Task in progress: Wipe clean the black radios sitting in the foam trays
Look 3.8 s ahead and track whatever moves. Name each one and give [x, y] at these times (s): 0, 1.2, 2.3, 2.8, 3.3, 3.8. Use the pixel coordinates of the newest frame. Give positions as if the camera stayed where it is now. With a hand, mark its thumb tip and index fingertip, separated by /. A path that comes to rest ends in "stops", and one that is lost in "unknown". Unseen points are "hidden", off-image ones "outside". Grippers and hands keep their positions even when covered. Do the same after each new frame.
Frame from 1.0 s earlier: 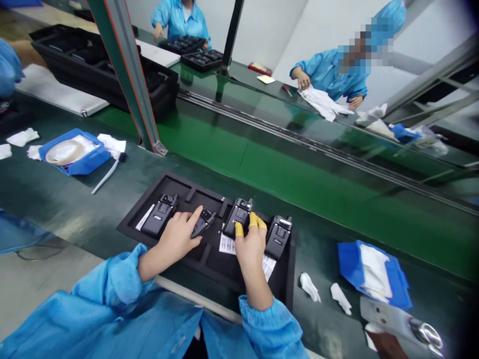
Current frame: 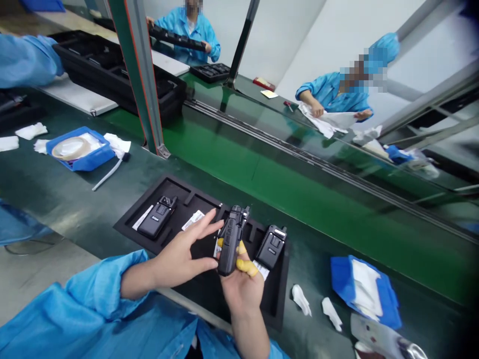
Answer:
black handheld radio: [230, 241] [200, 236] [225, 252] [222, 249] [208, 246] [211, 252]
left hand: [218, 263]/[216, 209] [213, 231]/[210, 207] [241, 260]/[236, 220] [239, 266]/[240, 226] [230, 243]/[230, 221] [230, 250]/[229, 224]
right hand: [238, 258]/[234, 239] [218, 248]/[205, 242] [222, 286]/[220, 261] [216, 285]/[222, 268] [210, 285]/[208, 258] [209, 277]/[209, 257]

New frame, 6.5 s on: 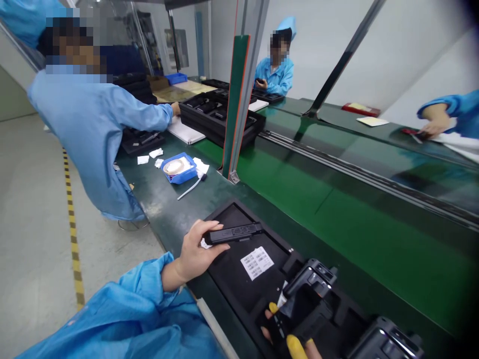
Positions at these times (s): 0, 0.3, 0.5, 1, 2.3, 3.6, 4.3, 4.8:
black handheld radio: hidden hidden [298, 319] [298, 308] [312, 344] [304, 306] [306, 313] [308, 316]
black handheld radio: [232, 234] [233, 219] [240, 215] [253, 213] stops
left hand: [226, 247]/[217, 224] [234, 232]/[220, 214] [243, 215]/[230, 212] [243, 233]/[237, 211] outside/[343, 292] [310, 340]/[299, 243] [313, 357]/[311, 260] [321, 338]/[314, 260]

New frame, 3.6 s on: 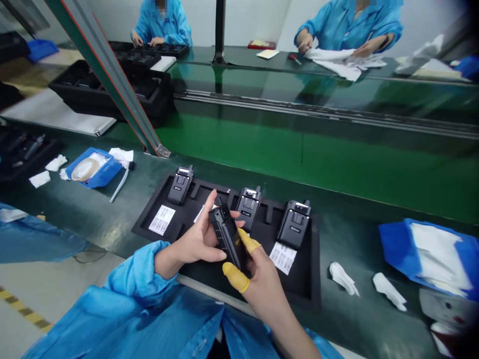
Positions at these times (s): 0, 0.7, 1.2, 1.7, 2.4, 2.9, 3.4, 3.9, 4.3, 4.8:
black handheld radio: [228, 235] [231, 240] [233, 241] [233, 242] [233, 246] [234, 233] [228, 237] [229, 243] stops
left hand: [227, 258]/[215, 191] [234, 266]/[226, 199] [232, 251]/[229, 198] [234, 242]/[232, 199] [245, 263]/[241, 203] [235, 217]/[231, 189] [223, 223]/[224, 196] [227, 252]/[218, 192] [231, 271]/[240, 229] [231, 273]/[241, 228]
right hand: [227, 264]/[236, 231] [227, 267]/[237, 232] [228, 266]/[237, 236] [227, 272]/[240, 232] [228, 282]/[244, 240] unknown

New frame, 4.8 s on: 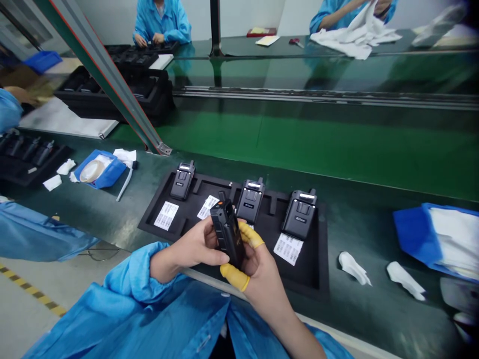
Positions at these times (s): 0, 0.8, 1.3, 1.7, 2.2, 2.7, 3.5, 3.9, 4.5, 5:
black handheld radio: [228, 233] [230, 237] [230, 253] [234, 214] [233, 224] [233, 230] [234, 236] [234, 248] [235, 258] [240, 295]
left hand: [231, 263]/[240, 219] [236, 273]/[244, 224] [235, 297]/[239, 255] [243, 233]/[242, 213] [234, 234]/[244, 216] [235, 251]/[247, 216] [238, 273]/[246, 235] [240, 283]/[242, 245] [233, 276]/[247, 246] [244, 344]/[255, 276]
right hand: [218, 269]/[237, 222] [219, 275]/[240, 228] [224, 294]/[243, 243] [228, 232]/[238, 213] [226, 255]/[240, 215] [225, 260]/[241, 222] [226, 272]/[244, 225] unknown

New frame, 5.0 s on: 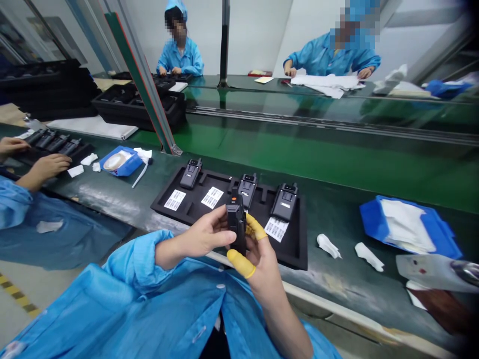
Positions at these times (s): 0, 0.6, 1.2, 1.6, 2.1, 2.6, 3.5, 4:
black handheld radio: [237, 225] [225, 221] [232, 209] [234, 200] [231, 197] [236, 193] [227, 195] [230, 195]
left hand: [238, 237]/[247, 217] [224, 248]/[235, 214] [229, 233]/[242, 210] [233, 217]/[240, 207] [230, 212]/[240, 197] [239, 205]/[242, 192] [222, 201]/[235, 191] [226, 220]/[234, 188]
right hand: [227, 251]/[243, 216] [213, 247]/[236, 210] [219, 238]/[239, 202] [224, 224]/[240, 195] [223, 220]/[238, 193] [230, 212]/[242, 191] [220, 220]/[234, 193] [226, 211]/[230, 196]

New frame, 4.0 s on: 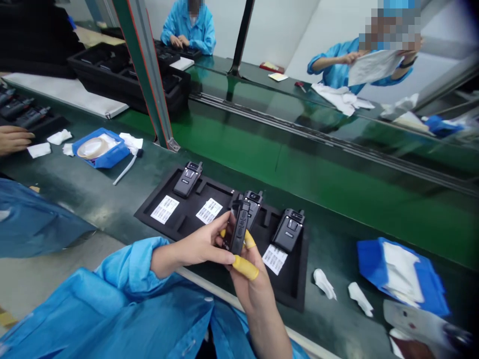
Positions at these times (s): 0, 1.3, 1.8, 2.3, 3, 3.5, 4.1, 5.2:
black handheld radio: [251, 206] [251, 206] [251, 206] [251, 206] [251, 206] [251, 213] [232, 221] [234, 222]
black handheld radio: [237, 226] [236, 234] [221, 218] [218, 186] [219, 193] [216, 187] [214, 190] [214, 190]
left hand: [233, 266]/[241, 214] [236, 267]/[227, 206] [222, 242]/[227, 208] [225, 182]/[223, 187] [218, 200]/[215, 187] [216, 198]/[219, 188] [228, 243]/[241, 204] [232, 250]/[239, 205]
right hand: [233, 253]/[236, 224] [233, 248]/[245, 213] [245, 250]/[252, 224] [242, 252]/[245, 235] [245, 235]/[257, 226] [235, 219]/[264, 206] [222, 241]/[253, 213] [220, 253]/[244, 217]

